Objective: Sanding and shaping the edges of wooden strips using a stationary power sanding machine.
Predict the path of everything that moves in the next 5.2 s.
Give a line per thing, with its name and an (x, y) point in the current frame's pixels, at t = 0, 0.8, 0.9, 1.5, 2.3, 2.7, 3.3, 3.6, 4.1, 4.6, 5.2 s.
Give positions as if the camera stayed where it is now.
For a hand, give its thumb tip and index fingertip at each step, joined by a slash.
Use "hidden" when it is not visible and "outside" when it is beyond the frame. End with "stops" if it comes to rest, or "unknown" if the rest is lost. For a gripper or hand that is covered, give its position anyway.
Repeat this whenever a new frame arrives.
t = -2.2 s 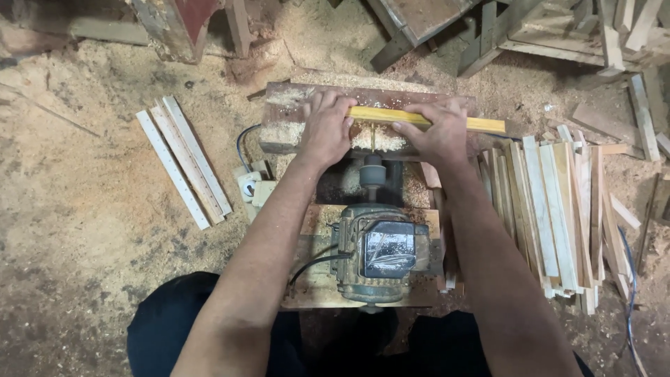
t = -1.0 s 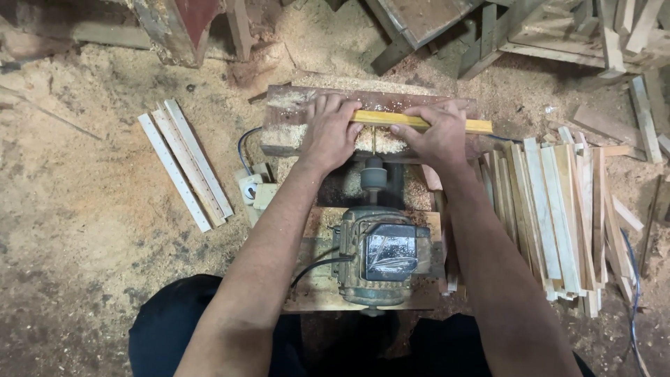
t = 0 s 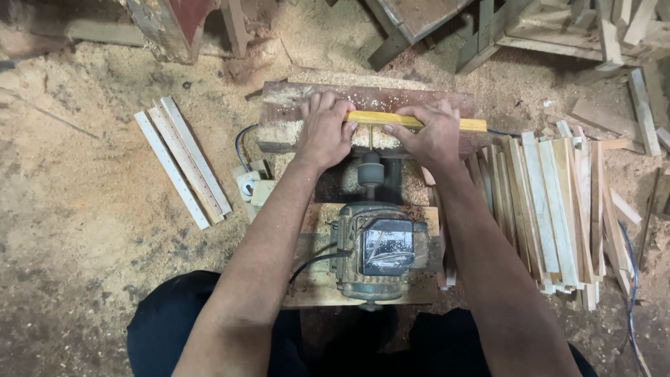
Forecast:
yellow wooden strip: (399, 120) (385, 115) (386, 115) (385, 114) (382, 112) (374, 114) (372, 115) (360, 111) (357, 114) (352, 112) (343, 113)
right hand: (388, 128)/(400, 111) (395, 125)/(405, 109) (394, 126)/(405, 109) (391, 126)/(403, 108) (403, 126)/(415, 105) (396, 125)/(409, 108) (396, 128)/(409, 110) (398, 126)/(407, 109) (394, 128)/(404, 113) (395, 123)/(404, 103) (387, 127)/(395, 109)

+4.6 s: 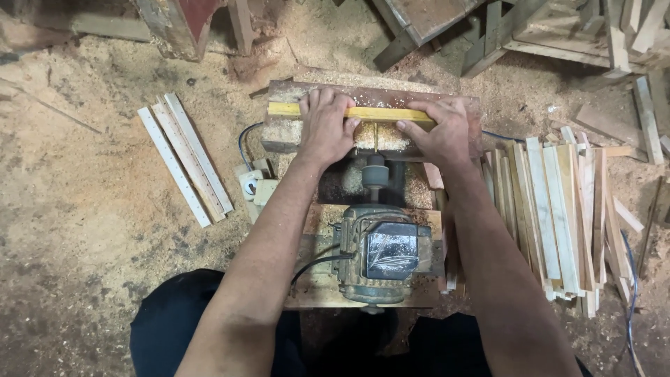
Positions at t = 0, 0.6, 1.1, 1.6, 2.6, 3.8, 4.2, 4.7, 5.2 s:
yellow wooden strip: (357, 113) (348, 114) (343, 113) (334, 112) (322, 110) (303, 108) (302, 111) (302, 113) (397, 119)
right hand: (400, 126)/(410, 106) (392, 129)/(400, 112) (397, 128)/(408, 107) (390, 129)/(397, 110) (397, 128)/(401, 109) (391, 126)/(392, 111) (392, 128)/(393, 115) (390, 130)/(391, 115) (404, 127)/(405, 108)

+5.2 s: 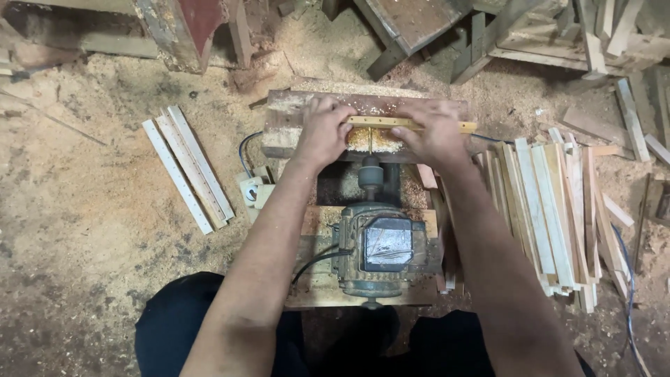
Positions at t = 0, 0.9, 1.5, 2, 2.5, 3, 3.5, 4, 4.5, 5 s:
yellow wooden strip: (389, 123) (439, 124) (439, 126) (429, 124) (428, 125) (417, 119) (414, 125) (412, 125) (401, 123) (401, 126)
left hand: (349, 127)/(354, 117) (362, 129)/(363, 118) (361, 132)/(362, 124) (362, 128)/(358, 121) (360, 130)/(356, 125) (350, 123)/(349, 122) (356, 128)/(352, 122) stops
right hand: (397, 130)/(397, 112) (391, 131)/(404, 119) (391, 132)/(402, 121) (382, 129)/(390, 113) (385, 129)/(397, 119) (392, 126)/(403, 111) (391, 132)/(403, 119) stops

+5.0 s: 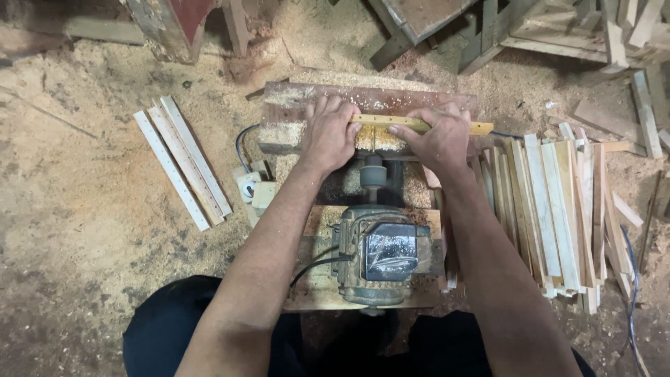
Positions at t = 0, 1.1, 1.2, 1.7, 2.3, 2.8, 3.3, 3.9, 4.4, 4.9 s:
yellow wooden strip: (406, 123) (390, 120) (380, 115) (375, 117) (369, 116) (359, 116) (356, 115) (343, 113) (342, 115) (328, 113)
right hand: (394, 131)/(407, 118) (395, 129)/(409, 117) (404, 128)/(420, 108) (400, 128)/(415, 111) (405, 127)/(417, 110) (398, 130)/(407, 114) (394, 130)/(407, 108) (391, 128)/(397, 116) stops

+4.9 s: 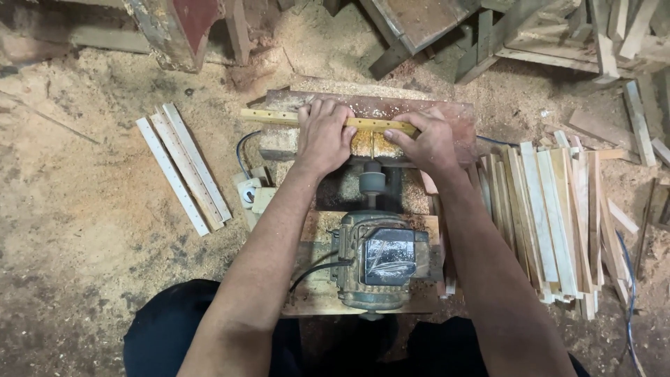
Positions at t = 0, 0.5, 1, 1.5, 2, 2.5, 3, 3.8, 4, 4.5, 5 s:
yellow wooden strip: (329, 120) (329, 122) (315, 117) (315, 120) (305, 118) (300, 119) (300, 121) (298, 150) (268, 163) (190, 177) (178, 171)
left hand: (356, 131)/(350, 124) (356, 134)/(350, 125) (358, 130)/(354, 120) (357, 132)/(351, 124) (350, 127)/(353, 119) (356, 131)/(352, 124) (357, 133)/(353, 129) (299, 157)/(295, 160) (268, 167)/(264, 170) (182, 204)/(180, 191) (183, 199)/(182, 191)
right hand: (392, 135)/(397, 122) (393, 137)/(397, 126) (390, 134)/(394, 121) (390, 135)/(395, 122) (385, 138)/(388, 123) (386, 134)/(388, 122) (386, 136)/(388, 125) (343, 153)/(343, 141) (278, 191)/(289, 187) (197, 209)/(198, 207) (189, 190)/(191, 190)

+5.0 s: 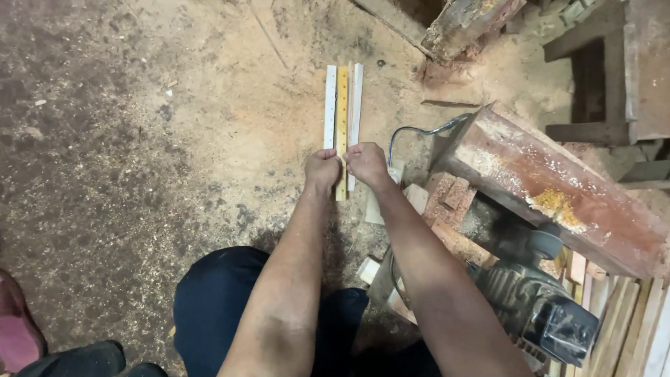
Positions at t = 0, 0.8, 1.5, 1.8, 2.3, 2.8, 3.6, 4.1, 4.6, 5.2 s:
white wooden strip: outside outside outside outside outside outside outside (639, 220) (617, 217) (625, 235)
left hand: (339, 160)/(338, 152) (486, 139)/(491, 129) outside outside outside outside (651, 294)/(641, 281) (565, 203)/(573, 187) (549, 191)/(562, 175) (556, 199)/(568, 186)
right hand: (348, 156)/(346, 155) (486, 156)/(476, 150) outside outside outside outside (625, 269)/(624, 269) (667, 232)/(649, 235) (595, 214)/(620, 196) (588, 220)/(605, 208)

